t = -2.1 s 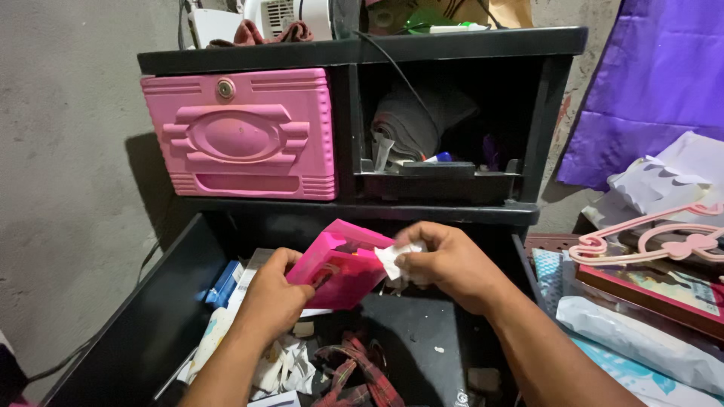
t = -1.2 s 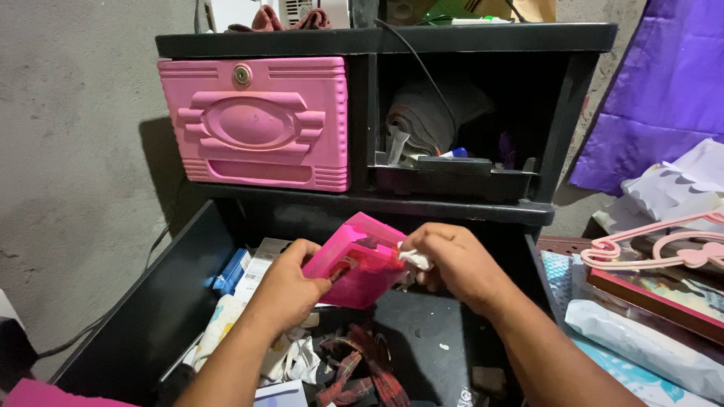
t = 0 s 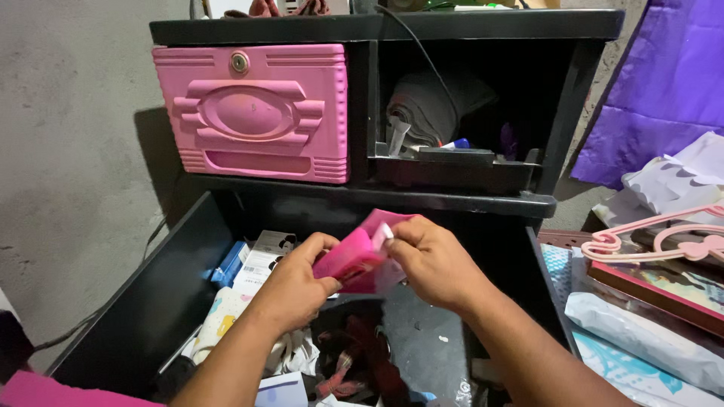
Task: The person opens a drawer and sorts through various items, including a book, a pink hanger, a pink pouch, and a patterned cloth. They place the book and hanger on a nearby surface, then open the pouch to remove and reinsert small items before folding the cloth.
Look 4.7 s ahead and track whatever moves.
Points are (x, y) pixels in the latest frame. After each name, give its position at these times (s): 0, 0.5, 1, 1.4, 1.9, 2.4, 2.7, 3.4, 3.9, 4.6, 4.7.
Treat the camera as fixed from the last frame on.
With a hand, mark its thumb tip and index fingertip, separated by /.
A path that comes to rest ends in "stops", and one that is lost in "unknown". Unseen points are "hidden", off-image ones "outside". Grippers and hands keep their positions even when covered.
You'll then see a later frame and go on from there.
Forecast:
small beige wrapper: (483, 370) (483, 370) (483, 370) (458, 317) (425, 248) (413, 251) (408, 236) (389, 233) (376, 231) hidden hidden
left hand: (341, 283)/(342, 251) (346, 283)/(348, 253) (334, 266)/(328, 241) (342, 269)/(336, 248) (330, 270)/(323, 248) (337, 284)/(331, 262) (347, 289)/(341, 257) (345, 288)/(345, 259) (344, 281)/(343, 255) stops
right hand: (388, 242)/(382, 245) (382, 246)/(371, 269) (445, 329)/(451, 321) (474, 363)/(478, 344) (437, 249)/(428, 236) (426, 241)/(413, 238) (419, 242)/(410, 230) (404, 233)/(409, 223) (392, 260)/(388, 227) (392, 245)/(392, 225) (410, 235)/(413, 212)

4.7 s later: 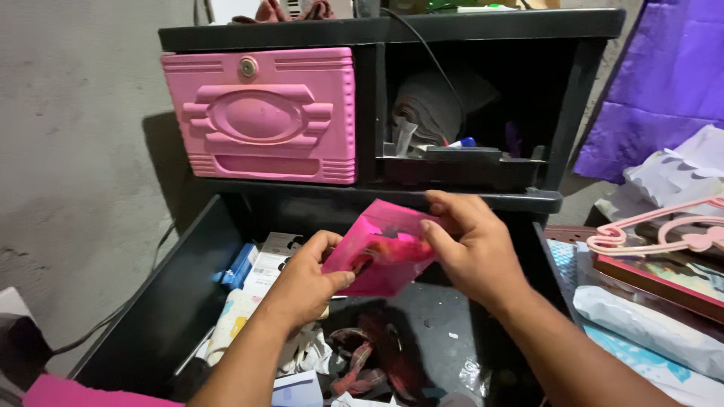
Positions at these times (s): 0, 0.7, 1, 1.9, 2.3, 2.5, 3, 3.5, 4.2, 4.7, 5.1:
pink translucent plastic box: (381, 250) (395, 257) (392, 259) (411, 275) (396, 288) (387, 304) (365, 283) (372, 280) (378, 268) (378, 282) (403, 245)
left hand: (356, 278)/(354, 251) (353, 272)/(353, 240) (349, 280)/(361, 238) (367, 300)/(359, 205) (343, 231)/(351, 234) (342, 232)/(350, 243) (311, 216)/(330, 227) (330, 225)/(341, 230) (354, 249)/(349, 223) (346, 237)/(345, 236) (369, 285)/(355, 260)
right hand: (422, 229)/(424, 207) (430, 207)/(426, 227) (414, 204)/(410, 230) (426, 217)/(422, 210) (403, 226)/(401, 227) (397, 231)/(393, 230) (401, 239)/(390, 217) (402, 232)/(395, 214) (412, 226)/(410, 221) (409, 229)/(408, 227) (449, 204)/(443, 204)

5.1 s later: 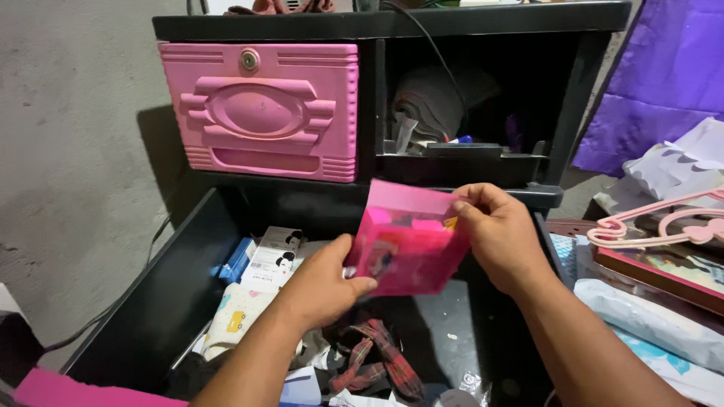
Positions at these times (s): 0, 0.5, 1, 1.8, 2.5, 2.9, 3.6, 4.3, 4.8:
pink translucent plastic box: (407, 242) (372, 239) (356, 225) (362, 230) (380, 250) (377, 247) (353, 228) (379, 243) (373, 247)
crumpled grayish wrapper scraps: hidden (414, 267) (410, 260) (423, 298) (424, 221) (390, 225) hidden hidden hidden
small translucent scrap: hidden (445, 262) (445, 262) (445, 262) hidden hidden hidden (416, 214) hidden
left hand: (374, 282)/(359, 257) (335, 272)/(325, 250) (313, 258)/(309, 239) (319, 261)/(315, 240) (337, 281)/(335, 253) (345, 283)/(336, 258) (313, 263)/(310, 248) (343, 274)/(340, 247) (339, 282)/(340, 255)
right hand: (453, 202)/(447, 202) (446, 239)/(445, 230) (428, 296)/(408, 266) (440, 313)/(432, 301) (434, 226)/(430, 227) (415, 237)/(395, 227) (451, 286)/(451, 287) (421, 225)/(421, 216) (403, 263)/(385, 230)

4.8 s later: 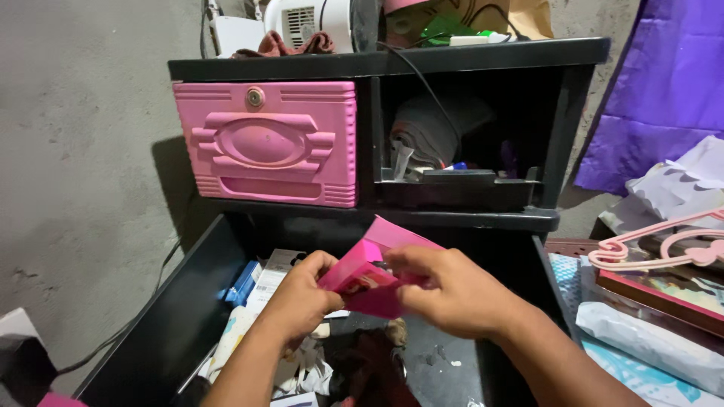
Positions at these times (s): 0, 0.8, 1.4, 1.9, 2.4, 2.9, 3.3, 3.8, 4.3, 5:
pink translucent plastic box: (373, 271) (345, 250) (367, 268) (365, 265) (352, 255) (363, 257) (363, 256) (346, 247) (347, 247) (355, 254)
cotton swab: (370, 316) (370, 316) (370, 316) (370, 316) (370, 316) (370, 316) (370, 316) (370, 316) (412, 277) (423, 292)
crinkled clear plastic wrapper: hidden hidden hidden hidden (472, 404) (472, 404) (472, 404) hidden hidden (401, 339)
left hand: (341, 306)/(343, 279) (306, 280)/(306, 261) (326, 291)/(326, 268) (350, 300)/(345, 266) (329, 289)/(321, 269) (338, 289)/(330, 271) (337, 289)/(329, 270) (326, 279)/(314, 263) (326, 279)/(316, 263) (331, 286)/(323, 264)
right hand: (401, 289)/(384, 256) (421, 358)/(385, 335) (412, 256)/(411, 252) (365, 284)/(357, 266) (423, 240)/(421, 224) outside/(423, 404) outside (412, 322)/(417, 300) (440, 321)/(432, 294) (428, 382)/(406, 345)

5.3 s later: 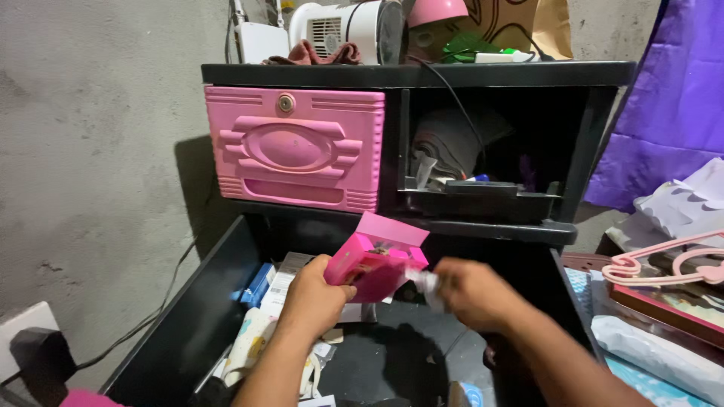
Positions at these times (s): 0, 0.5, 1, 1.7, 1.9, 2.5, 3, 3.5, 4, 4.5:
pink translucent plastic box: (376, 260) (392, 264) (391, 262) (403, 256) (412, 265) (396, 272) (402, 258) (416, 264) (410, 269) (422, 268)
crinkled clear plastic wrapper: (425, 284) (406, 251) (408, 230) (408, 239) (412, 238) hidden hidden hidden hidden hidden
white patterned cloth: (251, 341) (251, 341) (251, 341) (251, 341) (251, 341) (251, 341) (251, 341) (295, 345) (263, 336) (263, 336)
left hand: (351, 292)/(344, 272) (365, 306)/(363, 285) (376, 295)/(372, 277) (381, 301)/(374, 279) (382, 302)/(379, 275) (381, 305)/(379, 280) (367, 289)/(365, 263) (288, 311)/(298, 282) (306, 359)/(324, 338) (304, 264)/(306, 266)
right hand: (447, 292)/(440, 293) (410, 297)/(402, 281) (403, 263)/(406, 244) (399, 269)/(419, 250) (403, 264)/(429, 219) (399, 291)/(397, 265) (411, 251)/(457, 198) (433, 269)/(422, 241) (427, 276)/(423, 247) (432, 279)/(430, 253)

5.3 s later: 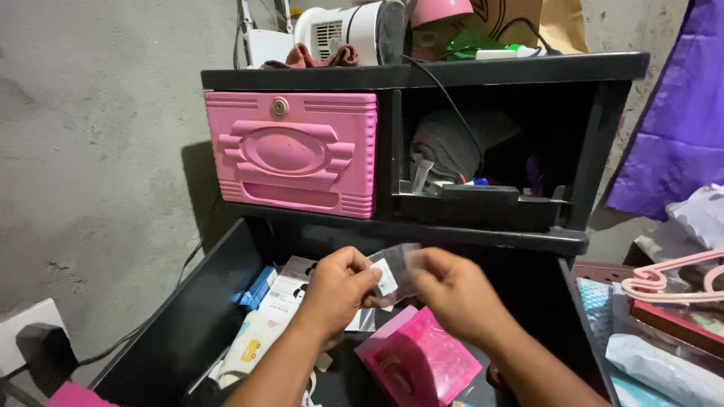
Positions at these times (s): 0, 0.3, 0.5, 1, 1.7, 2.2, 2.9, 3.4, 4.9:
small clear zip bag with label: (393, 274) (396, 271) (399, 271) (411, 275) (411, 280) (409, 276) (395, 274) (436, 173) (436, 184)
white patterned cloth: (253, 346) (253, 346) (253, 346) (253, 346) (253, 346) (253, 346) (253, 346) hidden (306, 322)
left hand: (379, 270)/(377, 274) (375, 272)/(378, 262) (381, 276)/(385, 265) (398, 299)/(390, 293) (400, 306)/(393, 297) (395, 294)/(388, 296) (387, 272)/(390, 276) (423, 166)/(429, 164) (314, 279)/(319, 270)
right hand: (411, 276)/(401, 269) (420, 268)/(405, 264) (418, 262)/(409, 244) (427, 251)/(416, 248) (426, 252)/(412, 251) (428, 252)/(416, 238) (410, 277)/(402, 268) (426, 269)/(425, 247) (404, 317)/(409, 278)

